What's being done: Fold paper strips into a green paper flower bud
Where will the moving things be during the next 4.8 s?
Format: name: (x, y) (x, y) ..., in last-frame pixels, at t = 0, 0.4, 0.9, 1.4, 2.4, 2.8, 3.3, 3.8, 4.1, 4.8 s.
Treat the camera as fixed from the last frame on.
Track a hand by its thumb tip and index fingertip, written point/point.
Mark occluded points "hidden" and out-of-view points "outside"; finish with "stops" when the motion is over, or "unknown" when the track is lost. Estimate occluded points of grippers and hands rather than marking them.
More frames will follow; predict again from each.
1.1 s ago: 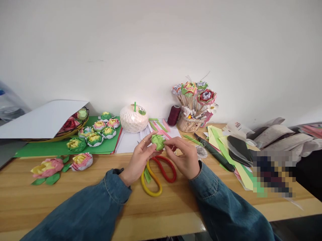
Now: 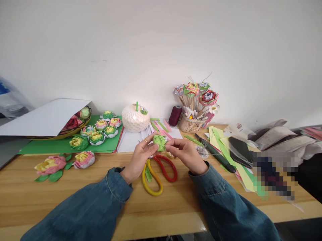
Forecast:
left hand: (159, 145)/(160, 132) (160, 146)/(161, 133) (159, 145)/(159, 133) (159, 145)/(159, 132) (162, 148)/(161, 134) (162, 150)/(160, 133) (163, 153)/(161, 135) (159, 147)/(158, 135) stops
right hand: (165, 146)/(166, 151) (164, 148)/(166, 152) (165, 147)/(165, 151) (164, 147)/(164, 151) (165, 148)/(167, 152) (165, 149)/(166, 152) (163, 152)/(167, 153) (167, 151)/(162, 142) (172, 147)/(167, 142) (169, 146)/(166, 145)

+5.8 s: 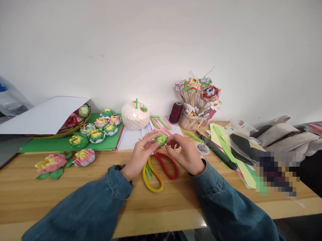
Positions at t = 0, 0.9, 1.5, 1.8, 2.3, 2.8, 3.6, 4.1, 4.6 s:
right hand: (167, 147)/(166, 146) (168, 145)/(165, 147) (170, 147)/(167, 148) (171, 146)/(167, 146) (168, 143)/(166, 148) (167, 142)/(167, 149) (165, 148)/(164, 152) (167, 147)/(166, 152) (166, 145)/(167, 153)

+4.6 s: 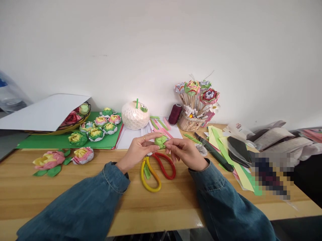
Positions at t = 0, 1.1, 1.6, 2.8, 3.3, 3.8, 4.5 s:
right hand: (165, 145)/(166, 153) (163, 147)/(165, 151) (165, 144)/(165, 148) (166, 142)/(165, 144) (165, 143)/(166, 147) (166, 145)/(164, 150) (166, 148)/(166, 151)

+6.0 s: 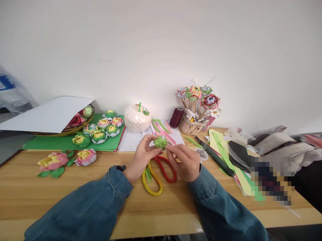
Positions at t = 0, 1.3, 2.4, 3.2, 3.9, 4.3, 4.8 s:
right hand: (168, 152)/(164, 148) (170, 151)/(168, 148) (166, 151)/(168, 147) (169, 148)/(170, 149) (168, 148)/(171, 146) (168, 149)/(169, 150) (168, 149)/(167, 150)

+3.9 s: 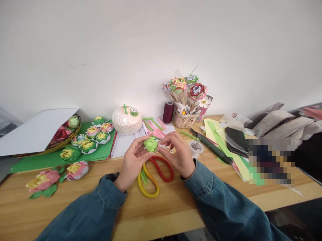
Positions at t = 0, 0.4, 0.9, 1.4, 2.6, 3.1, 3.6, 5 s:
right hand: (158, 147)/(160, 146) (157, 149)/(159, 150) stops

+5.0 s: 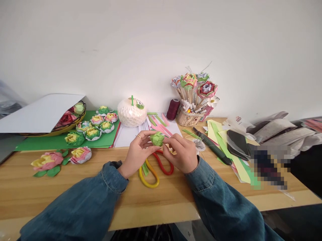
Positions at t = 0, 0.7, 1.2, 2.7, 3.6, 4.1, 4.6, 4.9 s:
left hand: (160, 147)/(155, 134) (159, 148)/(155, 133) (158, 145)/(152, 133) (159, 149)/(155, 134) (159, 150)/(156, 135) (159, 149)/(154, 134) (160, 148)/(152, 127) (158, 147)/(155, 133)

